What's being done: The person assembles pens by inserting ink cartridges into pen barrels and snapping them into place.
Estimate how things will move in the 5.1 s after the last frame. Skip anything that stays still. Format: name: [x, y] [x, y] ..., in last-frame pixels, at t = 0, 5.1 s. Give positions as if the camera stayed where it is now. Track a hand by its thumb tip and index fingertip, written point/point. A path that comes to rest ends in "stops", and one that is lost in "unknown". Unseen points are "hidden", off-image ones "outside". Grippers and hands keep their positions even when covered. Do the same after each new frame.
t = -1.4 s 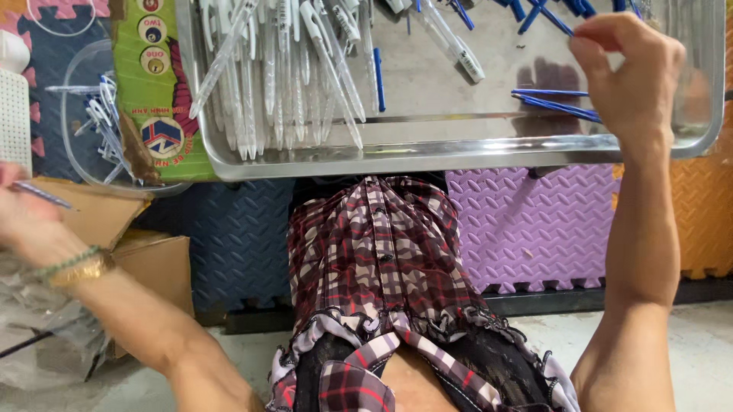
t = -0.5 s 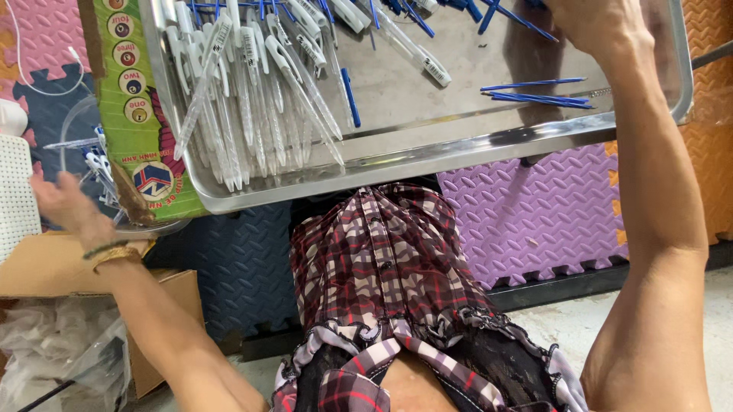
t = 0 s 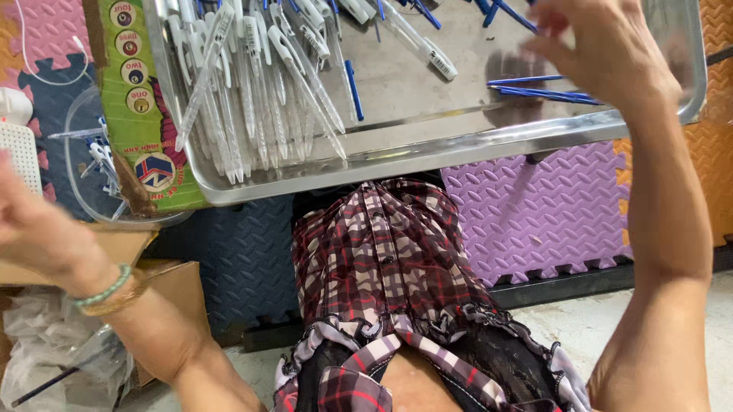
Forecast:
clear pen barrel with white clip: [421, 45] [447, 43]
left hand: [2, 164]/[10, 156] outside
right hand: [527, 45]/[539, 24] [450, 19]/[488, 28]

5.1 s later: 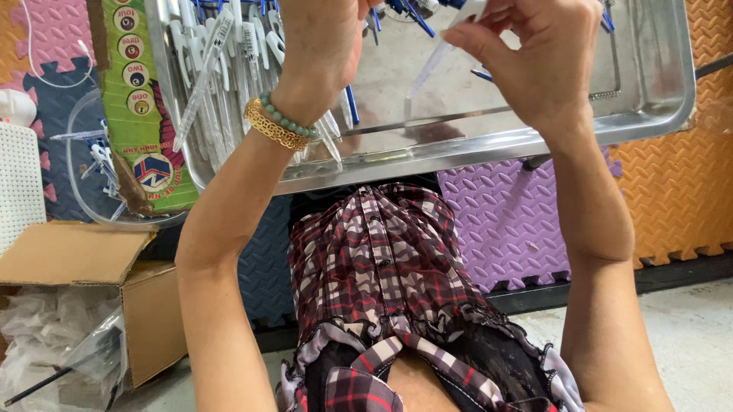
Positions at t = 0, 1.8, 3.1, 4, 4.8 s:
clear pen barrel with white clip: [442, 48] [417, 41] [405, 36] [383, 67] [403, 90]
dark blue pen plunger tube: hidden hidden [491, 4] [493, 24] [512, 24]
left hand: outside/[331, 4] [444, 23]/[442, 6] [444, 40]/[454, 19] [434, 29]/[448, 37] [440, 93]/[455, 44]
right hand: [443, 24]/[480, 32] [478, 14]/[478, 19] [480, 19]/[474, 4] [497, 19]/[496, 12] [537, 13]/[520, 11]

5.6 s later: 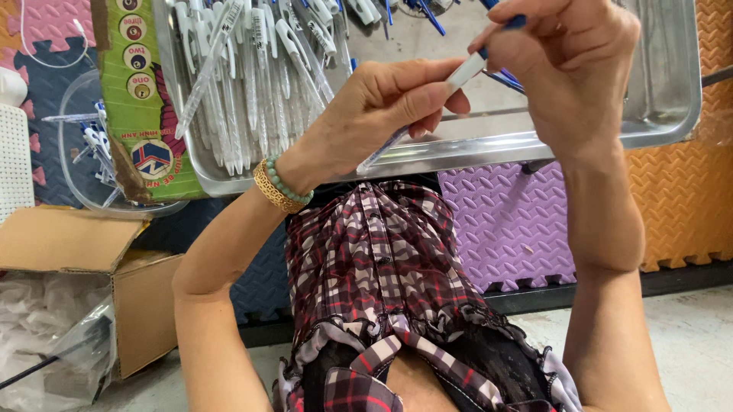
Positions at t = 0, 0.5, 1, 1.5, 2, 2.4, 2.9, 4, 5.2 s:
clear pen barrel with white clip: [421, 113] [416, 107] [420, 119] [418, 111] [417, 107] [404, 96] [406, 100] [392, 97] [373, 78]
dark blue pen plunger tube: [499, 37] hidden hidden hidden hidden [469, 48] hidden hidden hidden
left hand: [441, 96]/[470, 63] [433, 82]/[463, 49] [439, 96]/[472, 73] [441, 105]/[464, 72] [433, 106]/[453, 72] [424, 97]/[447, 63] [434, 103]/[447, 62] [422, 106]/[431, 72] [388, 91]/[387, 50]
right hand: [505, 22]/[497, 20] [487, 46]/[473, 43] [474, 37]/[491, 37] [462, 53]/[496, 41] [456, 56]/[494, 36] [463, 47]/[491, 29] [463, 45]/[502, 26] [446, 64]/[456, 56] [494, 38]/[477, 45]

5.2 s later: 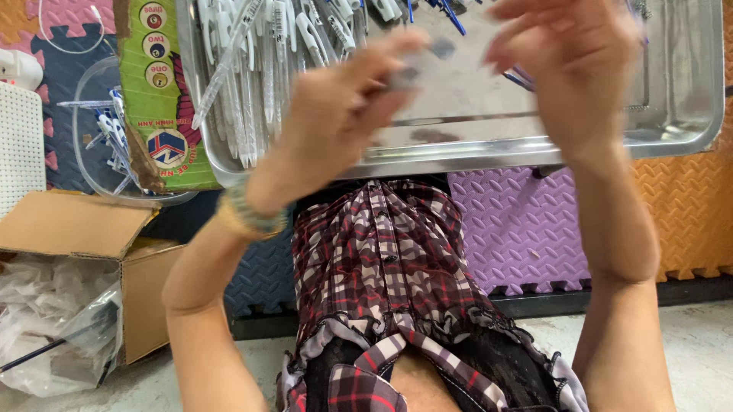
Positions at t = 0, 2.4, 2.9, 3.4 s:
left hand: [410, 88]/[411, 46] outside unknown

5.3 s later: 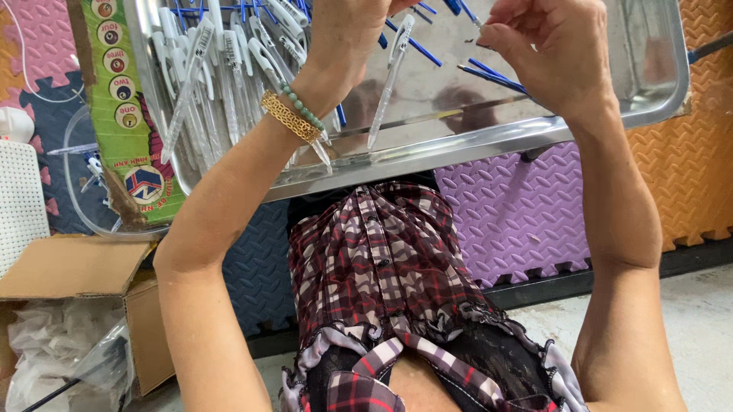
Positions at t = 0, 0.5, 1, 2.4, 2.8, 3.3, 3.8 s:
clear pen barrel with white clip: [391, 80] [391, 80] [394, 43] [391, 43] [394, 19] [372, 13] [363, 19]
thin blue ink cartridge: [470, 14] [447, 14] hidden [384, 71] hidden hidden hidden
dark blue pen plunger tube: [503, 47] [503, 47] [503, 47] [504, 39] [478, 9] [444, 10] [438, 22]
right hand: [480, 29]/[493, 22] [444, 36]/[462, 18] [469, 1]/[501, 2] [526, 41]/[514, 23] [497, 22]/[485, 5] [461, 13]/[462, 9] [443, 28]/[449, 17]

